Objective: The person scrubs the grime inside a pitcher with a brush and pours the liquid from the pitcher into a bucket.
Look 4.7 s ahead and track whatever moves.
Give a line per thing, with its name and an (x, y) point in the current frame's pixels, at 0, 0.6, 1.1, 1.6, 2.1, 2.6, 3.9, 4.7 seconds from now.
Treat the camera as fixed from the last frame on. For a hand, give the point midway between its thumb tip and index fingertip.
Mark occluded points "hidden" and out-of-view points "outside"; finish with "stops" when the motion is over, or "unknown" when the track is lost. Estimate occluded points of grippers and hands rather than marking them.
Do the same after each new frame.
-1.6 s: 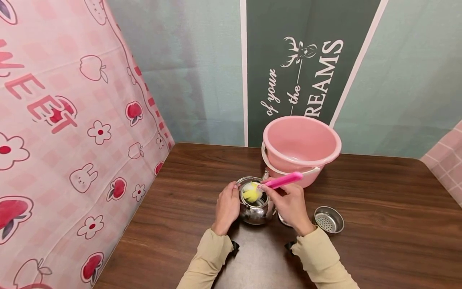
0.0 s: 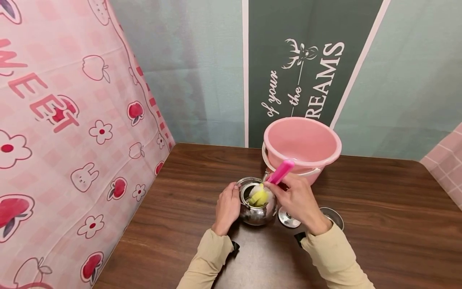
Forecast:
pink-handled yellow sponge brush: (270, 181) (264, 178) (260, 179) (262, 183) (267, 181) (265, 175) (267, 181) (259, 177)
right hand: (272, 186) (266, 178) (259, 182) (261, 188) (268, 184) (265, 177) (266, 186) (259, 181)

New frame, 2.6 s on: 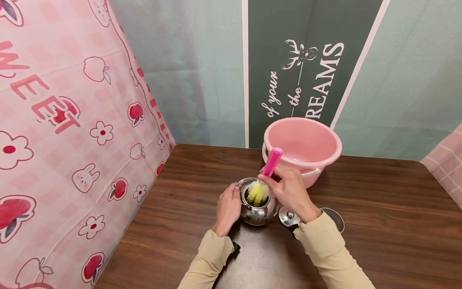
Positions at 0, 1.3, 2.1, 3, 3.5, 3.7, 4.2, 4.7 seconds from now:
pink-handled yellow sponge brush: (265, 176) (266, 182) (259, 177) (258, 184) (262, 182) (261, 181) (256, 178) (254, 184)
right hand: (265, 178) (266, 186) (259, 181) (259, 189) (263, 186) (262, 184) (256, 183) (254, 188)

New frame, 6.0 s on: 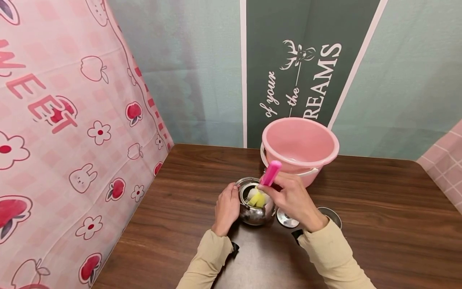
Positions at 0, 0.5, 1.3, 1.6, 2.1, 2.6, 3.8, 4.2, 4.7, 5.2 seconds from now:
pink-handled yellow sponge brush: (264, 185) (266, 180) (275, 186) (283, 194) (296, 198) (309, 204) (365, 219) (386, 223) (400, 230) (394, 235)
right hand: (265, 189) (267, 185) (275, 190) (282, 199) (297, 203) (309, 206) (369, 222) (393, 229) (412, 238) (410, 245)

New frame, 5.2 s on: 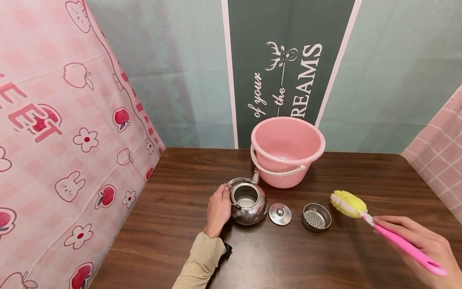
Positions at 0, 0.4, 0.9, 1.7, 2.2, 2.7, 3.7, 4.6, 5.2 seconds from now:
pink-handled yellow sponge brush: (376, 226) (360, 227) (348, 236) (341, 238) (340, 238) (338, 238) (339, 226) stops
right hand: (391, 235) (374, 236) (359, 249) (350, 253) (346, 256) (344, 254) (288, 204) (258, 183) (258, 185)

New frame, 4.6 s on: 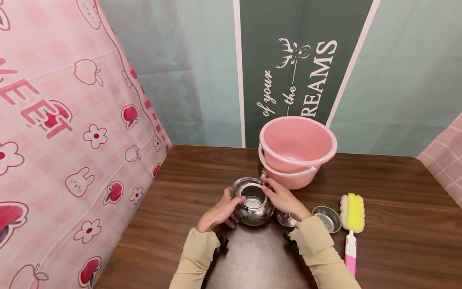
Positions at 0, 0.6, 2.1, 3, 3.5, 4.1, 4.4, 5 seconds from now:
stainless steel pitcher: (254, 204) (253, 204) (249, 207) (254, 213) (257, 208) (269, 191) (274, 183) (282, 165)
left hand: (245, 195) (244, 200) (241, 192) (244, 195) (246, 189) (257, 175) (263, 166) (272, 151)
right hand: (266, 184) (266, 186) (266, 192) (270, 199) (276, 197) (289, 180) (296, 174) (307, 158)

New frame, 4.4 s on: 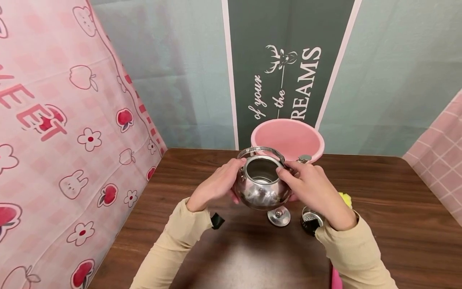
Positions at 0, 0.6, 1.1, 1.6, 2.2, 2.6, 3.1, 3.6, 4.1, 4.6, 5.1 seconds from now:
stainless steel pitcher: (262, 181) (269, 164) (272, 157) (276, 152) (280, 144) (282, 139) (284, 136) (285, 135) (286, 135) stops
left hand: (251, 166) (260, 151) (263, 145) (265, 140) (268, 133) (269, 129) (270, 130) (271, 132) (273, 135) (276, 136) (278, 136)
right hand: (282, 172) (292, 157) (295, 148) (300, 141) (305, 131) (309, 130) (312, 130) (311, 131) (311, 133) (313, 134) (314, 135)

